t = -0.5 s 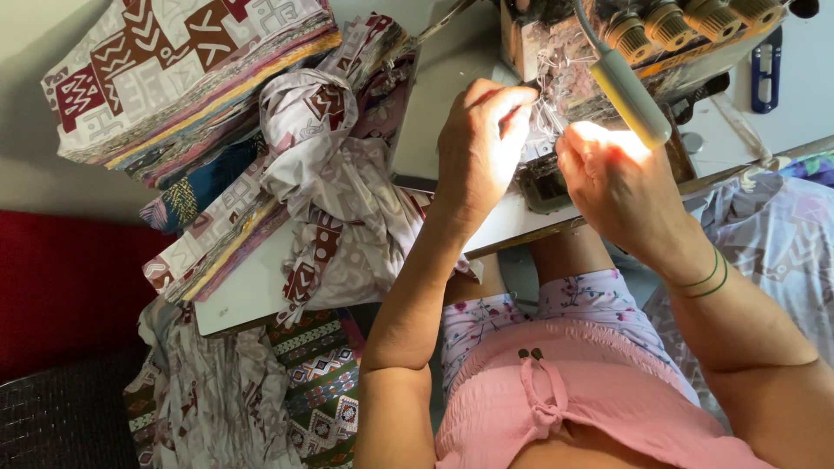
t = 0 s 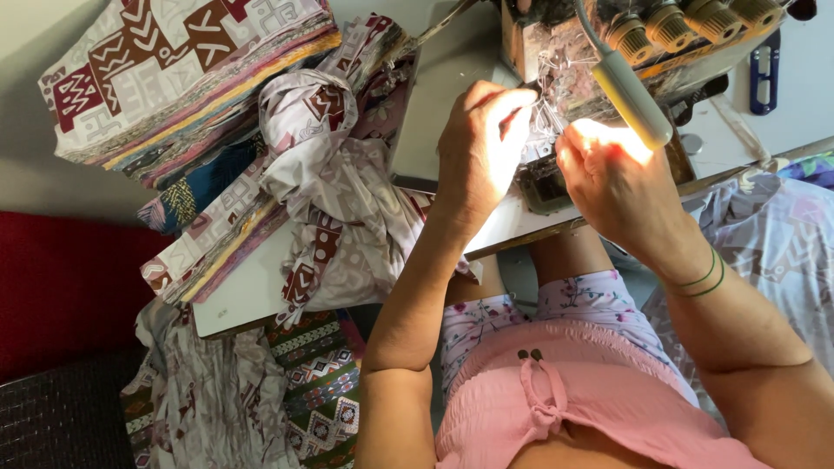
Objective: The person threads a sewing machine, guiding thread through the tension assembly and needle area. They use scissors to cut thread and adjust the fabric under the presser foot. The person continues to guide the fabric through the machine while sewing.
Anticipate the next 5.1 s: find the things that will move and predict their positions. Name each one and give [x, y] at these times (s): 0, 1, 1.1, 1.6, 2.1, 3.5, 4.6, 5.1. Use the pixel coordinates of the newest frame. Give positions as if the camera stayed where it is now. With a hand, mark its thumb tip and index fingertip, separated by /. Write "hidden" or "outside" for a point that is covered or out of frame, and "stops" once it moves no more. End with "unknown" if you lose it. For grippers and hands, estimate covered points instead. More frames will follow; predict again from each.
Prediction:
white sewing thread: hidden hidden hidden hidden hidden [552, 149] [573, 184] [566, 170]
metal tweezers: hidden hidden hidden hidden hidden [563, 172] [622, 252] hidden
left hand: [518, 116]/[531, 97] [517, 116]/[528, 99] [517, 116]/[527, 97] [517, 117]/[527, 97] [517, 117]/[526, 99] [517, 142]/[517, 113] [597, 269]/[596, 254] [543, 210]/[555, 210]
right hand: [582, 139]/[583, 170] [585, 144]/[581, 166] [584, 143]/[582, 167] [576, 143]/[581, 169] [580, 142]/[580, 165] [573, 184]/[596, 221] [627, 221]/[631, 229] [573, 218]/[573, 210]

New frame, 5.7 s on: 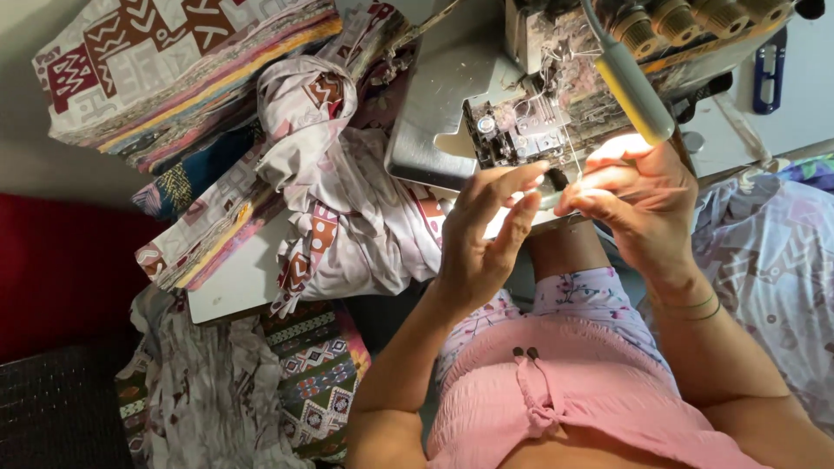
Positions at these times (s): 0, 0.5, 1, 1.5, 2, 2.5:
white sewing thread: [575, 156] [571, 150] [575, 147] [571, 144] [556, 134] [549, 132]
metal tweezers: hidden [625, 198] [625, 195] [619, 190] [585, 212] [576, 171]
left hand: [529, 200]/[537, 171] [559, 186]/[557, 183] [554, 177]/[539, 178] [558, 184]/[557, 169] [542, 148]/[530, 154] [537, 140]/[536, 152]
right hand: [575, 191]/[594, 175] [576, 204]/[599, 174] [568, 193]/[577, 185] [572, 188]/[574, 179] [598, 243]/[569, 190] [594, 188]/[612, 209]

